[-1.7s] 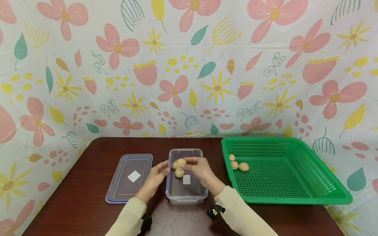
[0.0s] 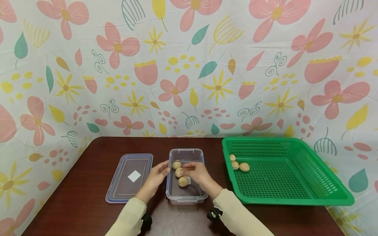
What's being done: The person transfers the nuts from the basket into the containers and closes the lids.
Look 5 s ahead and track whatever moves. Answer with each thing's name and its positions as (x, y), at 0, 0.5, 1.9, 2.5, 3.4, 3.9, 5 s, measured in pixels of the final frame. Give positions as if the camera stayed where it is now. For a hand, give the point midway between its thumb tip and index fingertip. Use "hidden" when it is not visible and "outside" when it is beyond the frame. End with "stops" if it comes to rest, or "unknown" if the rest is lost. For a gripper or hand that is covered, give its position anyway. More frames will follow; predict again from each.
right hand: (188, 170) (190, 161) (233, 129) (247, 137) (253, 155) (252, 164) (251, 164)

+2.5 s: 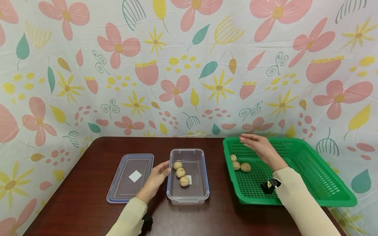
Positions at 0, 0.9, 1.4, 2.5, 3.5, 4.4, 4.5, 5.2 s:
walnut: (246, 167) (246, 167) (246, 167) (246, 166) (244, 154) (231, 144) (229, 143) (211, 145)
right hand: (248, 137) (254, 155) (254, 164) (253, 164) (253, 151) (241, 142) (238, 141) (220, 143)

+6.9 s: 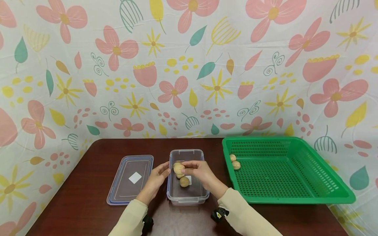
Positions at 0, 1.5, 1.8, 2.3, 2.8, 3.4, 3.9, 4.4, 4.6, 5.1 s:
walnut: (179, 170) (184, 193) stops
right hand: (187, 167) (186, 178) (187, 173) (189, 162) (202, 146) (223, 132) (235, 133) (242, 140) (242, 144) (242, 150)

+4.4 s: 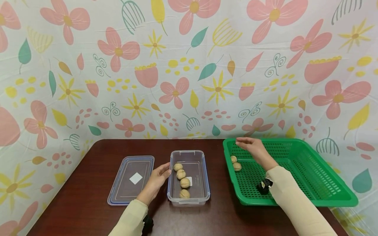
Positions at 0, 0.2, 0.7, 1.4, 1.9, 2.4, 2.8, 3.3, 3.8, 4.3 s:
walnut: (237, 167) (237, 167) (237, 167) (237, 167) (237, 167) (237, 167) (237, 167) (237, 162) (236, 151) (234, 144)
right hand: (243, 141) (243, 145) (243, 151) (243, 164) (242, 166) (242, 166) (242, 166) (244, 160) (245, 149) (243, 142)

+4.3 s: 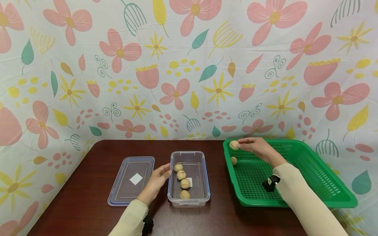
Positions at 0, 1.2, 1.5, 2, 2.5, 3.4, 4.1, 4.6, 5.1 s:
walnut: (234, 145) (208, 136) (200, 138) (190, 144) (183, 155) (178, 175) (177, 190) stops
right hand: (244, 143) (217, 135) (209, 136) (199, 143) (191, 153) (186, 173) (187, 170) (191, 154) (205, 140)

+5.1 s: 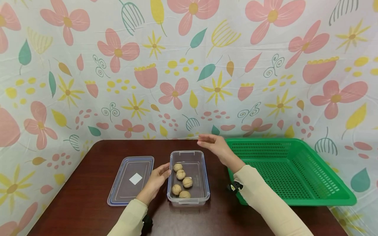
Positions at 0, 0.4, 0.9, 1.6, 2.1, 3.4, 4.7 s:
walnut: (233, 160) (233, 160) (233, 160) (233, 160) (233, 160) (234, 161) (237, 149)
right hand: (204, 139) (219, 132) (235, 133) (239, 145) (242, 154) (237, 162) (242, 147)

